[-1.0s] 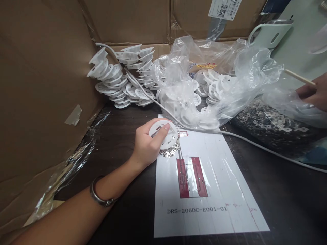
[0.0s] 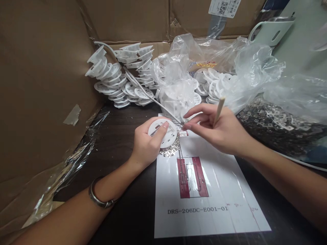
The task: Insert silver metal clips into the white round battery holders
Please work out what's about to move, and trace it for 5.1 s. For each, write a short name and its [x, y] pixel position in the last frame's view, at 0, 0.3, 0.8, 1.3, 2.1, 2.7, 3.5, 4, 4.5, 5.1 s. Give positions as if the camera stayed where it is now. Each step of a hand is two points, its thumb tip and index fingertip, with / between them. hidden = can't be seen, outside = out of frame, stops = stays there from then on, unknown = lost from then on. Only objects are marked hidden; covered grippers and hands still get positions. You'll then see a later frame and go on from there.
thin wooden stick: hidden [212, 133] [207, 138] [209, 134] [205, 130] [208, 130] [199, 162] [200, 163] [210, 139] [212, 133]
small silver metal clip: hidden hidden hidden hidden hidden hidden hidden [176, 158] [180, 135] [182, 130]
left hand: [168, 124]/[171, 123] [170, 125]/[173, 125] [177, 128]/[176, 128] [179, 130]/[176, 129] [179, 130]/[177, 129] [177, 128]/[177, 129] [169, 122]/[168, 123] [169, 123]/[169, 123] stops

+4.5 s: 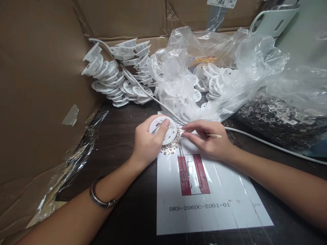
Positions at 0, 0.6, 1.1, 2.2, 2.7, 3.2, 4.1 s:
white round battery holder: [163, 130] [164, 130] [166, 132] [169, 136] [168, 136] [169, 137] [166, 133]
thin wooden stick: [211, 135] [212, 130] [210, 135] [201, 138] [203, 129] [199, 131] [206, 134]
small silver metal clip: [180, 132] [182, 128] [179, 123] [180, 134] [178, 134] [179, 134] hidden
left hand: [169, 121]/[170, 121] [170, 122]/[171, 122] [172, 123]/[174, 123] [178, 131]/[179, 128] [177, 131]/[177, 127] [176, 133]/[177, 128] [172, 128]/[173, 125]
right hand: [183, 134]/[181, 133] [184, 130]/[182, 130] [188, 128]/[179, 125] [182, 135]/[186, 140] [178, 136]/[184, 137] [177, 139]/[184, 139] [181, 134]/[181, 132]

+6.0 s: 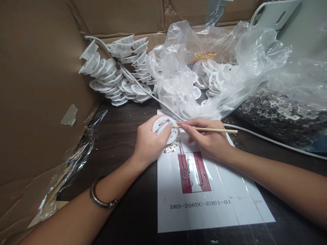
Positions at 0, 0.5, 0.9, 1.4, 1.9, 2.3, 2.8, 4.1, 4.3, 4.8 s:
white round battery holder: [166, 130] [167, 130] [168, 131] [165, 122] [165, 125] [169, 130] [181, 125] [169, 122] stops
thin wooden stick: [205, 129] [204, 131] [215, 133] [227, 120] [229, 124] [206, 141] [213, 142] [188, 127] stops
left hand: [171, 125]/[172, 122] [171, 126]/[172, 122] [174, 125]/[173, 120] [170, 118]/[166, 108] [174, 124]/[170, 118] [183, 133]/[177, 121] [189, 141]/[181, 110] [182, 136]/[169, 107] [183, 135]/[169, 108] [185, 136]/[170, 110]
right hand: [181, 126]/[178, 127] [180, 128]/[179, 130] [190, 123]/[181, 127] [193, 117]/[190, 119] [199, 112]/[190, 119] [182, 141]/[175, 125] [193, 129]/[184, 124] [187, 128]/[201, 122] [188, 127]/[202, 122] [189, 125]/[204, 121]

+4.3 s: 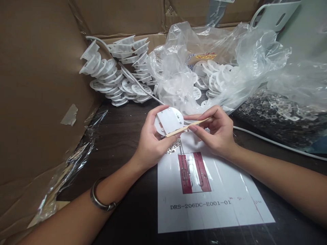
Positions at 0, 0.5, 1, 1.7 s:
white round battery holder: [169, 122] [170, 123] [172, 124] [174, 129]
left hand: [183, 136]/[170, 109] [186, 136]/[171, 111] [189, 137]/[173, 111] [185, 138]/[176, 114]
right hand: [188, 127]/[202, 123] [190, 126]/[204, 121] [184, 133]/[191, 126] [183, 135]/[191, 133]

